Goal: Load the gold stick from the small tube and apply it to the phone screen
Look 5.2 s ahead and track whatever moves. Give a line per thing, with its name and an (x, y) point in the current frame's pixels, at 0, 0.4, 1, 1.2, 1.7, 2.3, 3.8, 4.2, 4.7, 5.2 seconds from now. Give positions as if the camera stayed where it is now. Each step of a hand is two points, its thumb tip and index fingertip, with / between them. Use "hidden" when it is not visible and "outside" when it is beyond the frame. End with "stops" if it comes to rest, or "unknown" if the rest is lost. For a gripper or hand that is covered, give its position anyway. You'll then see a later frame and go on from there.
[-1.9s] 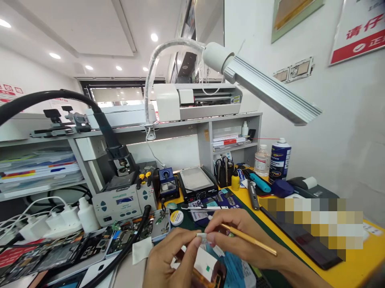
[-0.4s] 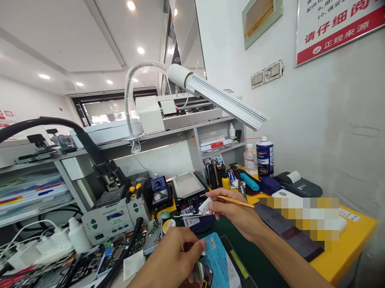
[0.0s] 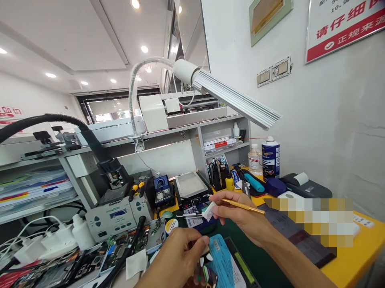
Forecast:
gold-handled craft knife: (241, 206) (244, 204) (251, 194) (250, 195) (251, 195) (248, 199) (224, 252) (231, 216) (224, 214) (230, 214)
small purple and green blade box: hidden hidden (204, 250) (204, 249) (207, 245) (204, 244) (198, 235) (199, 242) (201, 232) (196, 227)
white paper-wrapped blade packet: (209, 211) (211, 207) (222, 190) (221, 191) (221, 191) (215, 197) (202, 230) (185, 246) (183, 233) (181, 222)
left hand: (211, 235)/(200, 261) (205, 234)/(209, 245) (196, 236)/(199, 244) (196, 241)/(198, 246) (200, 244)/(197, 244) (202, 231)/(201, 239) (199, 222)/(199, 232) (190, 230)/(190, 240) (182, 219)/(188, 211) (189, 220)/(189, 230)
right hand: (212, 208)/(210, 201) (213, 203)/(212, 196) (223, 188)/(224, 181) (223, 189)/(223, 182) (224, 188)/(224, 182) (218, 195)/(218, 189) (203, 233)/(193, 231) (206, 221)/(201, 214) (204, 227)/(196, 218) (203, 210)/(194, 220)

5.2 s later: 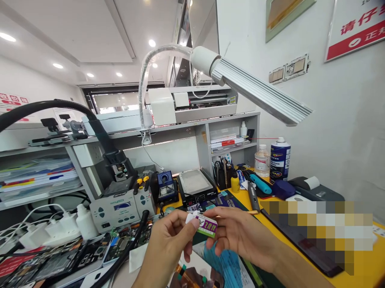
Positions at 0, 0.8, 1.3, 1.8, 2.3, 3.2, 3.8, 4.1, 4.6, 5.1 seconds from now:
small purple and green blade box: (205, 225) (208, 222) (209, 220) (210, 221) (210, 222) (208, 223) (209, 222) stops
left hand: (200, 217)/(198, 227) (197, 221)/(194, 213) (202, 218)/(195, 210) (200, 223)/(196, 208) (199, 220)/(198, 214) (200, 220)/(197, 217) (201, 221)/(197, 215) (202, 220)/(195, 211) (202, 221)/(194, 208) (201, 219)/(192, 210)
right hand: (213, 208)/(203, 217) (214, 213)/(208, 215) (215, 208)/(209, 211) (216, 208)/(210, 211) (215, 209)/(210, 210) (214, 210)/(210, 214) (215, 209)/(211, 211) stops

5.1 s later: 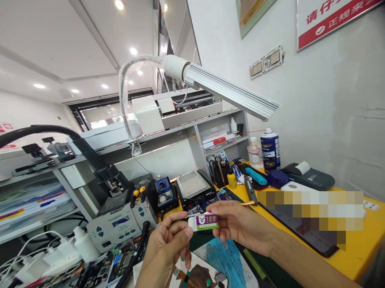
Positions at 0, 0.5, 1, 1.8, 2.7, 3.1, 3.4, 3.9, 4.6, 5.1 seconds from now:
gold-handled craft knife: (236, 206) (235, 209) (236, 223) (236, 224) (239, 220) (238, 220) (238, 220) (238, 220) (238, 217) (237, 211)
left hand: (196, 224)/(188, 215) (197, 223)/(195, 222) (190, 217)/(192, 227) (191, 220)/(190, 232) (193, 220)/(194, 230) (196, 223)/(194, 235) (196, 222)/(196, 236) (197, 224)/(193, 217) (197, 224)/(192, 218) (192, 228)/(190, 217)
right hand: (211, 210)/(207, 211) (209, 214)/(207, 211) (207, 223)/(205, 216) (207, 229)/(203, 218) (211, 224)/(205, 213) (212, 224)/(204, 214) (212, 223)/(205, 215) (208, 224)/(205, 215) (207, 224)/(206, 213) (209, 213)/(206, 209)

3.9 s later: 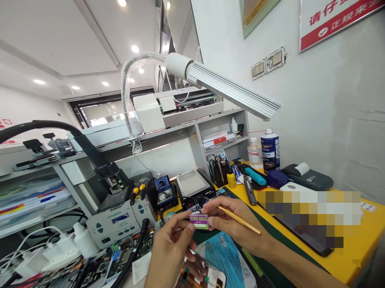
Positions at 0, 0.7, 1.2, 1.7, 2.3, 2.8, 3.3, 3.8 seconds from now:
gold-handled craft knife: (238, 218) (238, 215) (236, 209) stops
left hand: (197, 221)/(192, 215) (196, 221)/(192, 216) (192, 225)/(189, 215) (192, 223)/(192, 220) (197, 218)/(193, 224) (195, 218)/(194, 219) stops
right hand: (208, 221)/(204, 213) (207, 221)/(205, 211) (208, 211)/(206, 207) (208, 218)/(207, 205) (209, 216)/(206, 203) stops

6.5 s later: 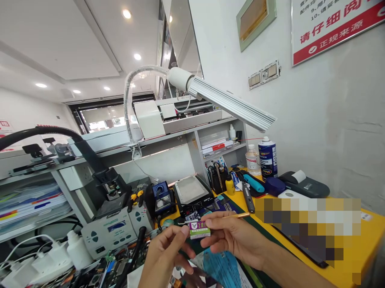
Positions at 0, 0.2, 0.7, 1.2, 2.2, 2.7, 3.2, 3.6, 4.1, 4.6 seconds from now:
gold-handled craft knife: (232, 217) (231, 218) (233, 217) (231, 217) (236, 217) (237, 216) (237, 216) (235, 212) (217, 217) (210, 222)
small purple and green blade box: (199, 230) (198, 230) (199, 229) (198, 230) (151, 188) hidden hidden hidden hidden hidden
phone screen with orange flex cable: (192, 280) (192, 280) (192, 280) (192, 280) (192, 280) (192, 280) (192, 280) (192, 280) (190, 287) (186, 273)
left hand: (190, 225)/(192, 238) (193, 227)/(192, 239) (193, 228)/(193, 239) (191, 227)/(191, 240) (145, 186)/(144, 191) (146, 178)/(142, 174) (148, 180)/(145, 176) (155, 191)/(150, 190) outside/(192, 258) outside/(186, 267)
right hand: (205, 221)/(201, 220) (205, 222)/(201, 220) (207, 221)/(202, 218) (205, 222)/(200, 218) (206, 212)/(205, 213) unknown

